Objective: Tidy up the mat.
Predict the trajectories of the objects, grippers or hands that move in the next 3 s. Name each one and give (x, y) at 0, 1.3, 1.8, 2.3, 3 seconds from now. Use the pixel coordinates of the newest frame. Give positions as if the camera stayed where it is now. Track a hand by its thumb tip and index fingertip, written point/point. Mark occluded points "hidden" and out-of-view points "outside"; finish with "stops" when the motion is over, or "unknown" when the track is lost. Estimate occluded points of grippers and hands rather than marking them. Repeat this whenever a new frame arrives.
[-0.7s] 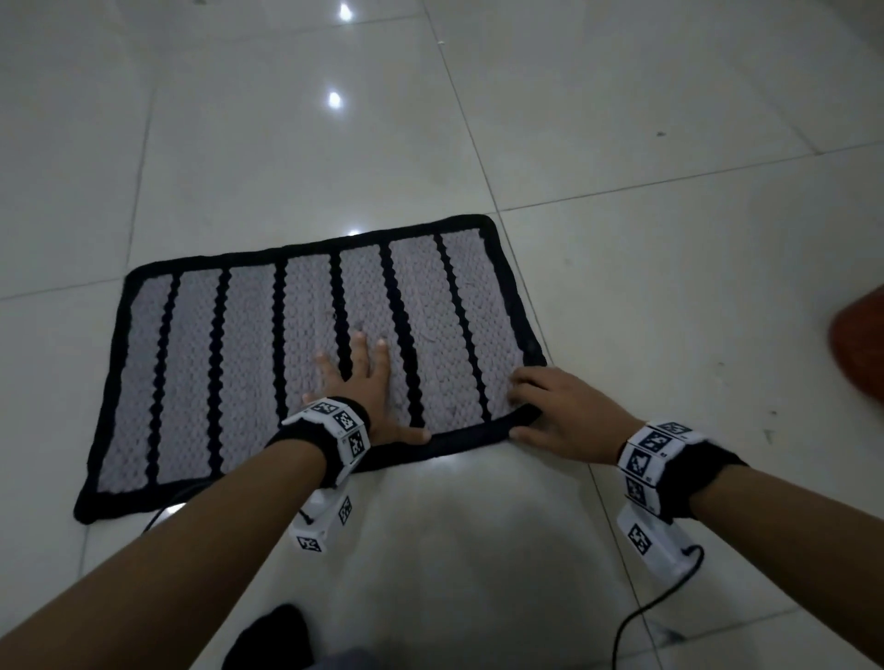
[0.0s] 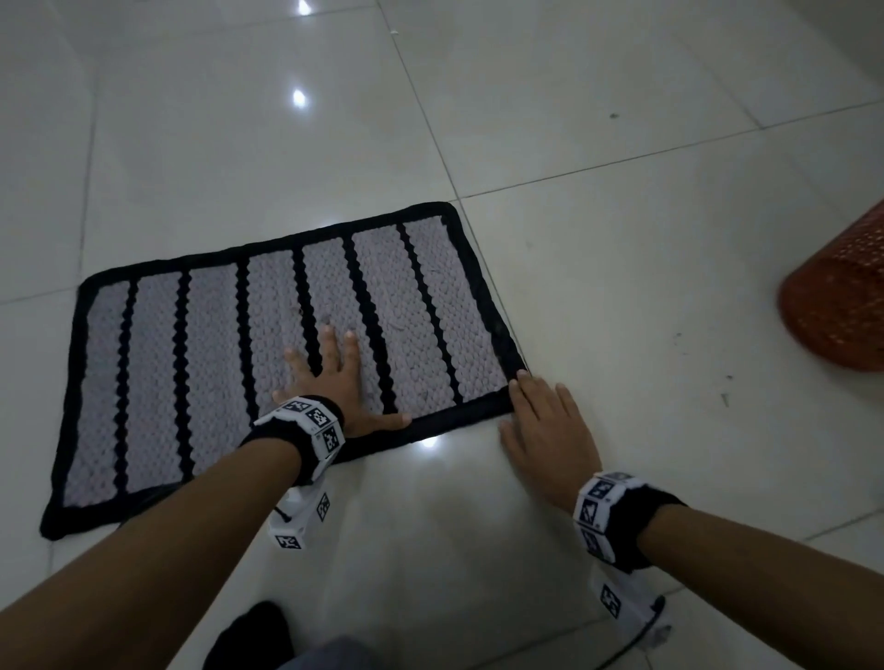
left hand: (414, 423)/(352, 335) (424, 423)/(354, 332) (425, 423)/(354, 331) (426, 420)/(353, 331) (473, 442)/(448, 350)
right hand: (505, 423)/(516, 391) (472, 418)/(515, 379) (470, 410)/(512, 373) (434, 434)/(465, 406) (500, 391)/(512, 387)

